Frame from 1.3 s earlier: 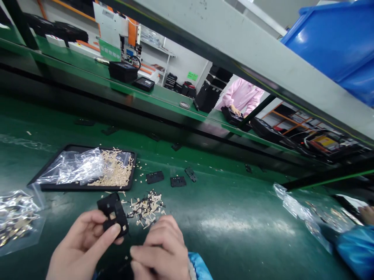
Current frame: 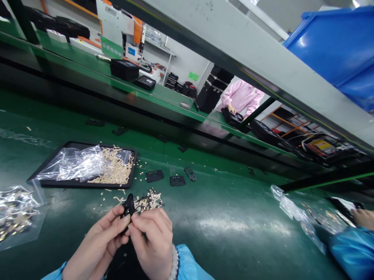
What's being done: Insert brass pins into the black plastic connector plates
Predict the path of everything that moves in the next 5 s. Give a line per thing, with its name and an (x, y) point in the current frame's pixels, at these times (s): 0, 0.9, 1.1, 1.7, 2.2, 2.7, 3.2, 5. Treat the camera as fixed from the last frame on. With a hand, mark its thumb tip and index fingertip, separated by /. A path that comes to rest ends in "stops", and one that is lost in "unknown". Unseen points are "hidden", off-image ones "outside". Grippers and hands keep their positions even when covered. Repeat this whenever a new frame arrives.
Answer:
black plastic connector plate: (129, 212) (139, 213) (140, 214) (144, 209) (143, 213) (143, 215) (143, 221) (153, 204)
left hand: (130, 218)/(123, 209) (132, 216)/(135, 215) (133, 217)/(136, 216) (139, 208)/(133, 215) (134, 214)/(132, 218) (133, 223)/(132, 222) (130, 234)/(135, 227) (135, 202)/(138, 203)
right hand: (132, 222)/(128, 223) (139, 215)/(136, 210) (139, 216)/(137, 212) (136, 217)/(138, 211) (143, 214)/(143, 223) (136, 219)/(143, 222) (132, 229)/(144, 227) (152, 213)/(151, 218)

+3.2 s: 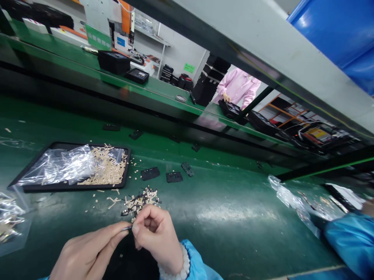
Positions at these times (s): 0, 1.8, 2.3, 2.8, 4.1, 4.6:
black plastic connector plate: (127, 229) (139, 209) (188, 143) stops
black plastic connector plate: (175, 138) (175, 138) (192, 138) (192, 143) (182, 202) (182, 202)
left hand: (123, 236)/(129, 228) (126, 203)/(131, 203) unknown
right hand: (121, 233)/(137, 229) (146, 213)/(145, 219) (186, 139)/(187, 136) (190, 144)/(192, 142) (148, 196)/(144, 198) (142, 204)/(135, 202)

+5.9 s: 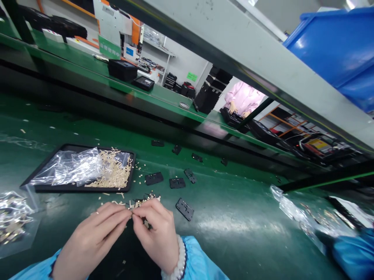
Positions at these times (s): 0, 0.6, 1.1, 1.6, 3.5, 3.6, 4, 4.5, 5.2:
black plastic connector plate: (157, 142) (157, 142) (157, 142) (157, 142) (203, 232) (184, 234) (127, 223) (130, 224) (132, 224)
left hand: (126, 222)/(134, 218) (105, 195)/(104, 201) (113, 202)/(113, 203) (113, 202)/(115, 205) unknown
right hand: (134, 214)/(127, 217) (128, 171)/(118, 170) (114, 200)/(112, 203) (131, 190)/(126, 194) (196, 237)/(178, 232) (182, 239)/(166, 237) (126, 238)/(133, 246) (121, 237)/(131, 244) (128, 241)/(132, 245)

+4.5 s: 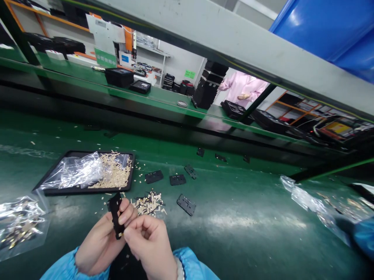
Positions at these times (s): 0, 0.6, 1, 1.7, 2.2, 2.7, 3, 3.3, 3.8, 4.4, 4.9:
black plastic connector plate: (117, 215) (119, 215) (121, 215) (115, 221) (114, 223) (114, 214) (124, 211) (126, 213) (127, 214) (131, 215) (121, 212)
left hand: (129, 208)/(119, 216) (132, 207)/(121, 216) (131, 209)/(122, 217) (116, 216)/(109, 215) unknown
right hand: (117, 230)/(128, 237) (125, 234)/(129, 239) (123, 234)/(129, 239) (132, 233)/(129, 244) (131, 230)/(127, 242) (126, 248)/(119, 246) (137, 222)/(132, 224) (138, 217)/(134, 220) (133, 225)/(132, 224) (122, 230)/(129, 217) (137, 224)/(135, 230)

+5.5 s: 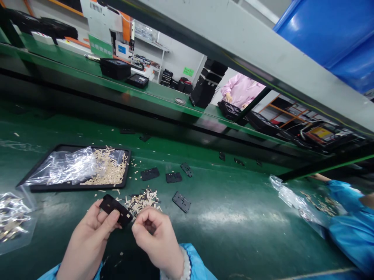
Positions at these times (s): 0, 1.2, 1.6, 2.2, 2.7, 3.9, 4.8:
black plastic connector plate: (116, 211) (128, 219) (130, 221) (130, 224) (130, 224) (123, 225) (125, 225)
left hand: (126, 210)/(116, 203) (125, 226)/(121, 224) (124, 225)/(124, 226) unknown
right hand: (128, 227)/(137, 235) (142, 218)/(134, 218) (147, 218)/(141, 228) (141, 221)/(136, 230) (141, 223)/(133, 227) (136, 228)/(131, 229) (138, 224)/(131, 226)

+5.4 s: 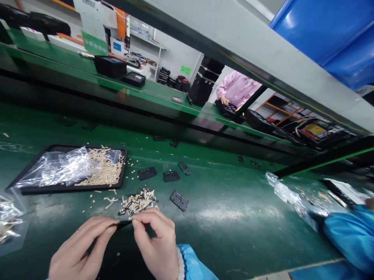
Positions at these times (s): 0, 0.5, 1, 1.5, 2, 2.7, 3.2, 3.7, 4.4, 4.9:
left hand: (109, 227)/(114, 225) (109, 229)/(111, 225) (106, 229)/(118, 228) (105, 243)/(117, 241) (102, 241)/(116, 239) (114, 223)/(114, 221) (115, 223)/(116, 222) (121, 222)/(120, 229) (125, 218)/(120, 236) (123, 217)/(120, 235)
right hand: (139, 219)/(130, 228) (134, 220)/(127, 226) (141, 219)/(132, 231) (142, 221)/(136, 232) (134, 226)/(127, 233) (138, 234)/(130, 236) (133, 236)/(124, 234) (129, 232)/(122, 232) (123, 236)/(122, 242) (124, 231)/(127, 240)

